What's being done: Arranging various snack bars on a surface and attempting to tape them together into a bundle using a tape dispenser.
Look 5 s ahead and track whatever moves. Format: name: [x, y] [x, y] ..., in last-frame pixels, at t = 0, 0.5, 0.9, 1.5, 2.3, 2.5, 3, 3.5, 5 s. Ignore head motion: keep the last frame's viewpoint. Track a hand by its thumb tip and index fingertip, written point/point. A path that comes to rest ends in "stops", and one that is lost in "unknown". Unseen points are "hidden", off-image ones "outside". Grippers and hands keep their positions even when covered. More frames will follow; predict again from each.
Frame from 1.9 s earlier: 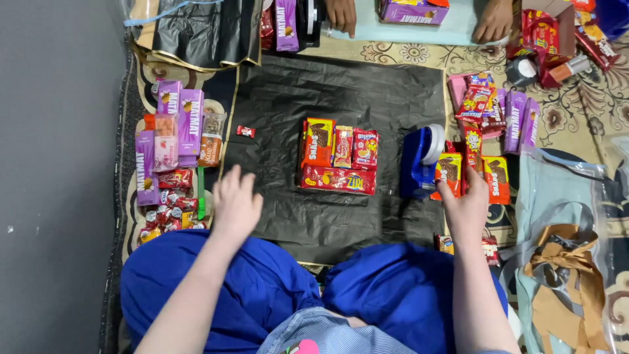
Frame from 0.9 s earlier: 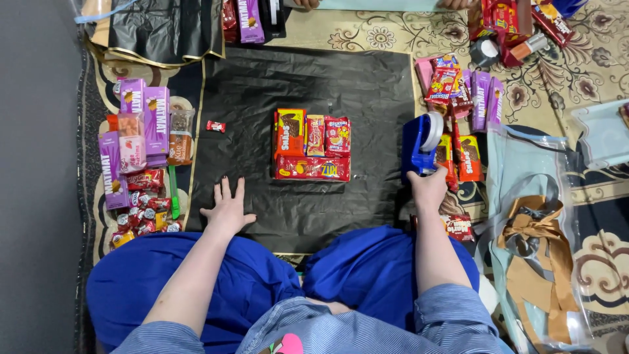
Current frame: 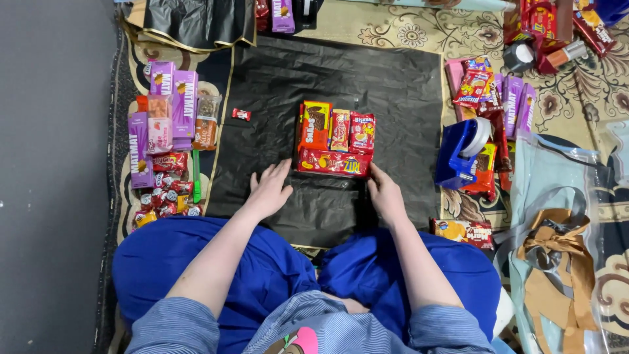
pink wrapped snack bar: [159, 125] [159, 125] [159, 125] [180, 109] [334, 129] [334, 128] stops
left hand: [289, 187]/[288, 160] [291, 184]/[299, 160] [278, 171]/[285, 155] [176, 128]/[168, 125] [331, 144]/[329, 123] [331, 140]/[330, 122] [327, 146]/[329, 123] [327, 145]/[330, 125] [326, 152]/[333, 137]
right hand: [371, 185]/[371, 165] [368, 179]/[365, 159] [371, 179]/[370, 158] [377, 171]/[375, 158] [367, 170]/[362, 151] [347, 172]/[341, 147] [341, 163]/[332, 146] [345, 163]/[334, 146] [342, 169]/[335, 144]

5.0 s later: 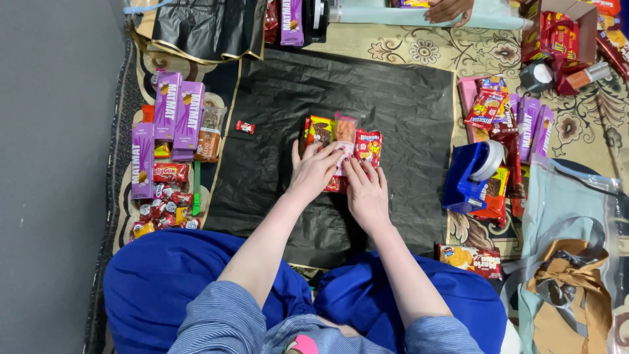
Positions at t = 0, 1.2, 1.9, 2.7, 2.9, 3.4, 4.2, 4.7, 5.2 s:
orange and yellow Snaps packet: hidden [153, 110] [153, 110] [301, 110] [321, 133] [323, 137] stops
orange and yellow Snaps packet: [494, 195] [494, 195] [494, 195] [494, 195] [494, 195] [494, 195] [494, 195] [494, 195] [547, 173]
purple Matmat box: [143, 161] [144, 136] [148, 136] [156, 166] stops
left hand: [336, 167]/[343, 152] [176, 172]/[179, 154] [175, 151]/[172, 143] [286, 125]/[293, 123] [320, 153]/[324, 153] [319, 161]/[319, 142] [309, 158]/[315, 140] [321, 223]/[300, 187] [320, 228]/[301, 189]
right hand: [351, 185]/[345, 160] [391, 200]/[386, 176] [388, 208]/[380, 193] [386, 203]/[378, 188] [387, 204]/[379, 190] [372, 188]/[370, 165] [385, 182]/[381, 159] [516, 215]/[518, 204] [544, 193]/[553, 188]

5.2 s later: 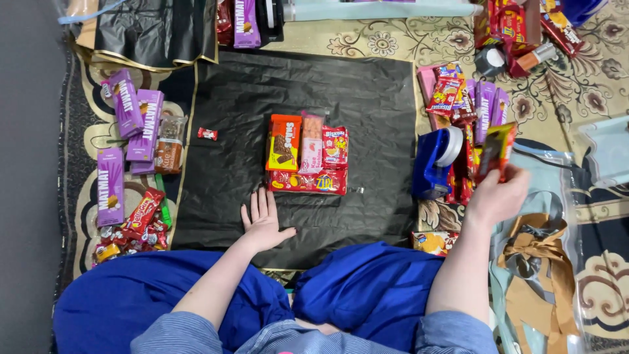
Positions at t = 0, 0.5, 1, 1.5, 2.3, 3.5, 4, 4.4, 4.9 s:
orange and yellow Snaps packet: [284, 143] [284, 143] [284, 143] [262, 134] [205, 142] [209, 141] [300, 246] stops
orange and yellow Snaps packet: [496, 152] [335, 149] [333, 145] [335, 140] stops
red Choki Stix packet: [471, 157] [471, 157] [471, 157] [471, 157] [468, 144] [517, 120] [334, 212] [270, 150] [282, 144]
left hand: [293, 229]/[270, 192] [293, 230]/[270, 192] [265, 195]/[263, 188] [239, 155]/[237, 152] [251, 186]/[219, 171] [210, 157]/[191, 147] [299, 219]/[308, 213] [261, 159]/[258, 145] [267, 149]/[267, 140]
right hand: [499, 173]/[507, 167] [342, 163]/[349, 154] [342, 162]/[351, 152] [365, 157]/[362, 147] [463, 168]/[464, 167] [495, 157]/[512, 149] [347, 197]/[345, 188] [339, 192]/[327, 170] [324, 210]/[315, 203]

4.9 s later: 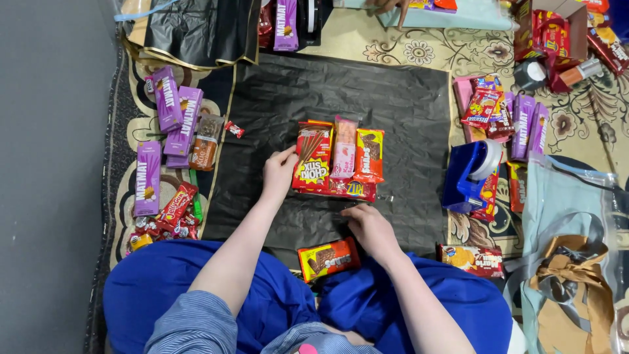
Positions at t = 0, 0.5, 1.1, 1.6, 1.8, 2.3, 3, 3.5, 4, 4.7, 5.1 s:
orange and yellow Snaps packet: [329, 259] [329, 259] [329, 259] [329, 259] [329, 259] [329, 259] [339, 223] [353, 189] [359, 232] [520, 218] [495, 230]
left hand: [296, 159]/[297, 149] [304, 166]/[297, 146] [303, 168]/[301, 145] [306, 172]/[302, 147] [307, 170]/[302, 146] [298, 166]/[293, 148] [294, 163]/[299, 158] [337, 193]/[335, 185] [347, 225]/[348, 221] [321, 180]/[318, 159] [301, 173]/[295, 153]
right hand: [350, 225]/[342, 217] [369, 203]/[363, 190] [378, 197]/[377, 171] [378, 195]/[377, 169] [378, 195]/[376, 169] [360, 210]/[355, 202] [360, 225]/[357, 219] [367, 201]/[368, 191] [372, 218]/[367, 198] [532, 224]/[550, 210] [379, 184]/[382, 169]

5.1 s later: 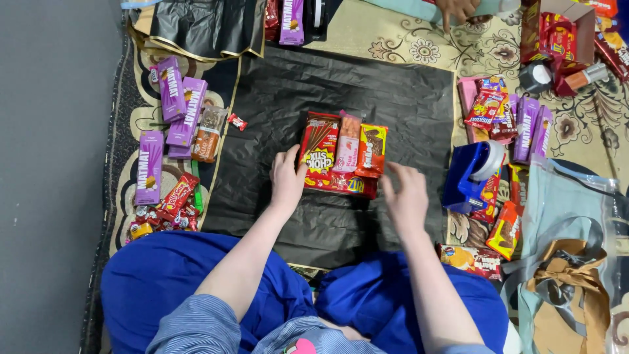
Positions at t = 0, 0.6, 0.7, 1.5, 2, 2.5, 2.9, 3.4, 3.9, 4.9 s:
red and yellow Jelly Gum packet: [178, 196] [178, 196] [178, 196] [178, 196] [178, 196] [178, 196] [178, 196] [178, 196] [178, 185] [132, 159]
left hand: [306, 167]/[300, 147] [315, 170]/[313, 152] [313, 166]/[309, 149] [314, 167]/[313, 153] [338, 179]/[343, 158] [336, 186]/[341, 160] [337, 188]/[342, 165] [336, 188]/[340, 166] [170, 174]/[169, 171] [180, 173]/[179, 171]
right hand: [384, 180]/[388, 164] [351, 184]/[349, 157] [356, 179]/[356, 153] [377, 179]/[382, 159] [356, 182]/[352, 154] [357, 182]/[350, 157] [370, 180]/[358, 158] [376, 183]/[362, 160] [382, 215]/[368, 192] [379, 218]/[370, 205]

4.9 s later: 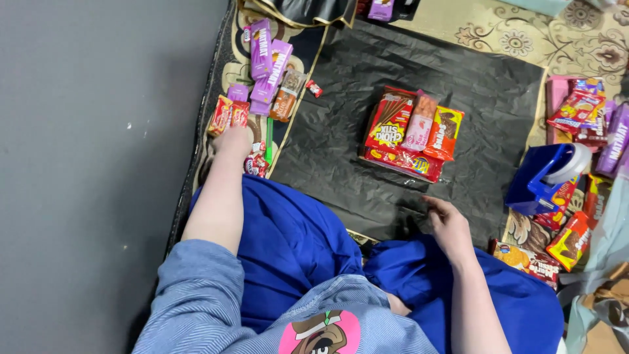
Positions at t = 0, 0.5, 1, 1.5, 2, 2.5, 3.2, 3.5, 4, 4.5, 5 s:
red and yellow Jelly Gum packet: [220, 116] [231, 129] [231, 129] [231, 129] [292, 134] [342, 139] [425, 178] [423, 178] [426, 174] [423, 178] [423, 178]
red Jelly Gum packet: [239, 115] [249, 132] stops
red Marie biscuit packet: [526, 263] [505, 242] [549, 272] stops
left hand: [245, 142]/[243, 140] [240, 151]/[235, 152] [294, 155]/[287, 153] [311, 173]/[304, 163] [242, 143]/[219, 128] [326, 155]/[329, 145] [386, 203]/[405, 181] [387, 203]/[400, 179] [393, 191]/[409, 166] [398, 185]/[414, 161] [404, 190]/[417, 167]
right hand: [433, 216]/[424, 200] [514, 257]/[527, 260] [592, 278]/[623, 269] [469, 213]/[468, 201] [473, 208]/[470, 199] [406, 195]/[388, 197] [428, 185]/[430, 190] [431, 191]/[437, 190] [434, 186]/[441, 171] [427, 191]/[427, 169] [541, 218]/[543, 217]

